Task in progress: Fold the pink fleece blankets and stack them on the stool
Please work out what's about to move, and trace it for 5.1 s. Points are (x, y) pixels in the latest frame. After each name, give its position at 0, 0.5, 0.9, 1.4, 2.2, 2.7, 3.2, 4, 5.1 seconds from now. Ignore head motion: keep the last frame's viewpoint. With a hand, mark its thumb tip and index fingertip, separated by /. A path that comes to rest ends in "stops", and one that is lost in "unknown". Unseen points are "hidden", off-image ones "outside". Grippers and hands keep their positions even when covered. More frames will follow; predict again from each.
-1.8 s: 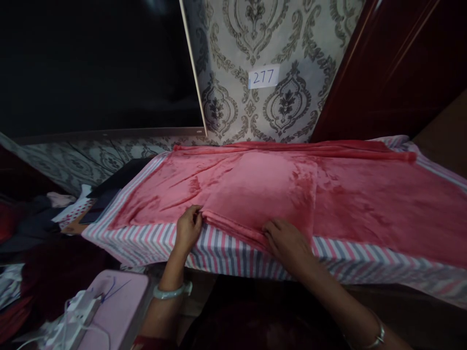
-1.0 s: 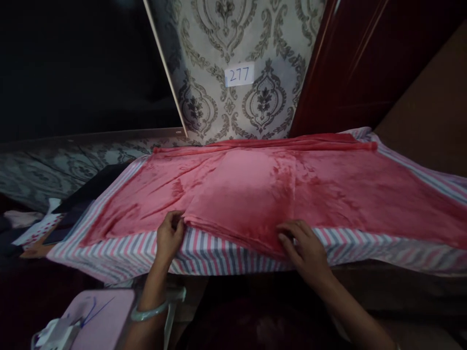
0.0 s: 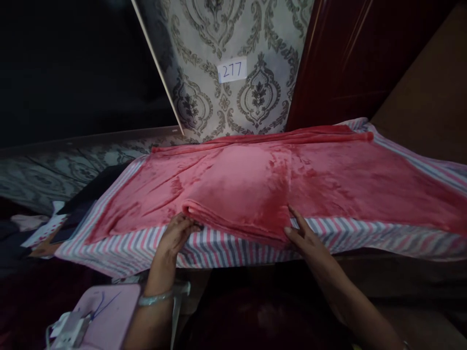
folded pink fleece blanket: (242, 191) (243, 192) (244, 193) (243, 193) (243, 192) (243, 193) (240, 189) (239, 185) (245, 211)
left hand: (197, 219)/(194, 218) (207, 221)/(205, 229) (206, 221)/(203, 229) (205, 222)/(198, 226) (245, 234)/(245, 237) (242, 238)/(238, 244) (245, 244)/(243, 249) (250, 229)/(262, 214) unknown
right hand: (284, 225)/(287, 207) (274, 244)/(292, 208) (270, 239)/(289, 210) (272, 242)/(288, 214) (272, 243)/(290, 216) (274, 248)/(291, 220) (288, 238)/(290, 215) (284, 231)/(296, 208) (318, 205)/(329, 185)

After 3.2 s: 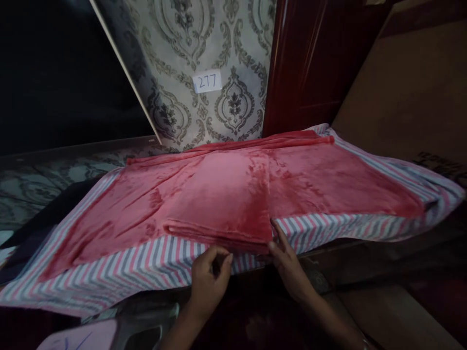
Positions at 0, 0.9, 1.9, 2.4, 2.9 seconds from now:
folded pink fleece blanket: (223, 197) (221, 193) (216, 230) (277, 115) hidden
left hand: (229, 254)/(228, 260) (235, 237)/(244, 222) unknown
right hand: (270, 242)/(272, 219) (267, 235)/(275, 212) (288, 210)/(294, 191) unknown

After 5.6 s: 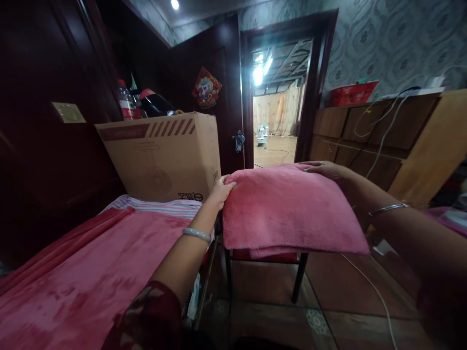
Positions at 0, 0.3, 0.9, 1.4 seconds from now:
folded pink fleece blanket: (288, 207) (289, 207) (279, 212) (279, 212)
left hand: (237, 181)/(232, 172) (234, 182)/(229, 177) (219, 270)/(233, 252) outside
right hand: (303, 168)/(295, 165) (299, 163)/(298, 166) (254, 217)/(241, 202) outside

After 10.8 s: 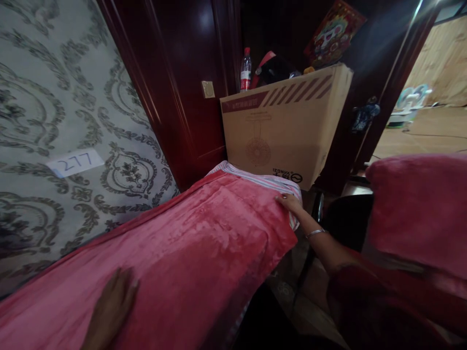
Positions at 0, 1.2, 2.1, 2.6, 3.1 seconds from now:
large pink fleece blanket: (161, 272) (166, 269) (172, 262) (175, 259) (180, 260)
right hand: (278, 197)/(279, 196) (265, 201)/(267, 199) (281, 190)/(283, 189) (263, 186)/(266, 184) (249, 185)/(246, 184)

